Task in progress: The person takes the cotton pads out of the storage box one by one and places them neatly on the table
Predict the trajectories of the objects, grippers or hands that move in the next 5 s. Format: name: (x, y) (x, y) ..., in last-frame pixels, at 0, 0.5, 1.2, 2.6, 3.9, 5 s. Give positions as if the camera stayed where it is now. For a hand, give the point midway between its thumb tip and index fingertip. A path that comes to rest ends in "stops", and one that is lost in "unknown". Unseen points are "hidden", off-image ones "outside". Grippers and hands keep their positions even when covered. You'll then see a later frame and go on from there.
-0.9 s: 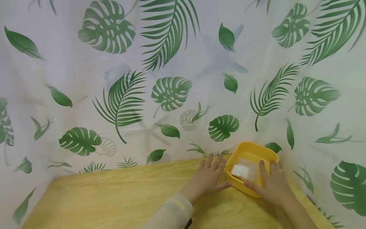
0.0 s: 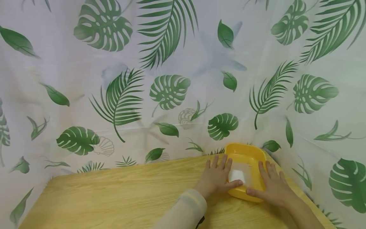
yellow plastic storage box: (245, 172) (237, 173) (223, 173) (195, 179) (167, 185) (158, 191)
left hand: (238, 166) (230, 166) (217, 169) (192, 176) (166, 185) (159, 189)
right hand: (253, 170) (245, 170) (232, 170) (205, 176) (180, 183) (175, 187)

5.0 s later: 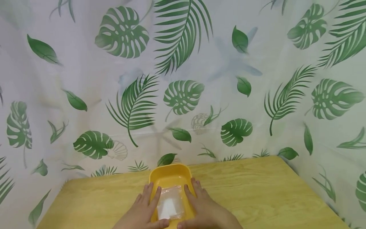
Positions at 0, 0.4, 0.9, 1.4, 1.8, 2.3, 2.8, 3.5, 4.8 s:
cotton pad in clear zip bag: (171, 203) (171, 203) (171, 203) (168, 204) (166, 205) (165, 205) (169, 201) (175, 188) (202, 175)
right hand: (188, 194) (186, 187) (182, 180) (182, 180) (178, 184) (175, 187) (172, 192) (186, 173) (210, 161)

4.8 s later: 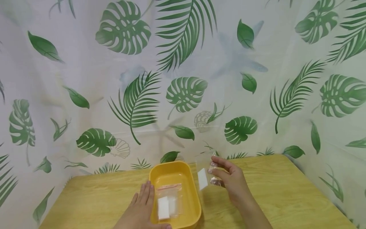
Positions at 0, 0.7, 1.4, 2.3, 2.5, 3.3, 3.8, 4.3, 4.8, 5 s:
cotton pad in clear zip bag: (205, 175) (208, 175) (209, 179) (208, 186) (206, 187) (204, 188) (203, 187) stops
right hand: (214, 159) (217, 160) (218, 164) (217, 172) (216, 174) (217, 177) (217, 177) (215, 171) (206, 167) (203, 168)

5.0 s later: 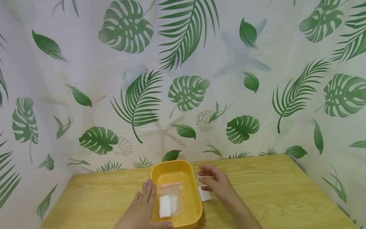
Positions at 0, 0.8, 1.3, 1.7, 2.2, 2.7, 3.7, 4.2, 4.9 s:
cotton pad in clear zip bag: (170, 201) (170, 201) (170, 201) (170, 201) (168, 201) (166, 201) (180, 190) (196, 180) (205, 176)
right hand: (204, 167) (191, 166) (186, 167) (183, 171) (183, 173) (175, 181) (192, 174) (207, 166) (216, 163)

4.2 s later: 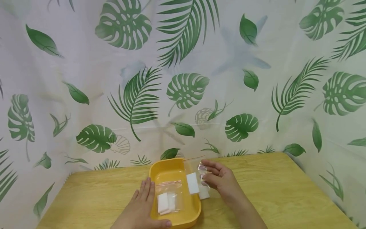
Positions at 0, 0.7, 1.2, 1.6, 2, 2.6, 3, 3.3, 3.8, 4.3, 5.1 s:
cotton pad in clear zip bag: (194, 179) (204, 174) (210, 173) (213, 172) (215, 172) (218, 172) (221, 174) (223, 175) (225, 177) (226, 179) (227, 181)
right hand: (206, 164) (215, 161) (220, 160) (222, 159) (224, 159) (227, 159) (230, 160) (231, 160) (232, 160) (232, 163) (233, 167)

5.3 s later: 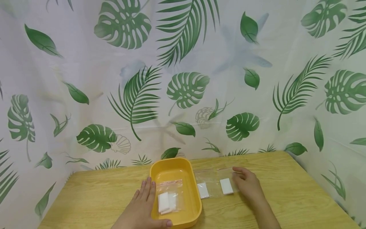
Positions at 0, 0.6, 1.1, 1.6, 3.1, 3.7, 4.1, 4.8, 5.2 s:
right hand: (234, 166) (235, 166) (231, 162) (217, 160) (192, 162) (187, 164) (184, 168) (185, 167) (182, 170)

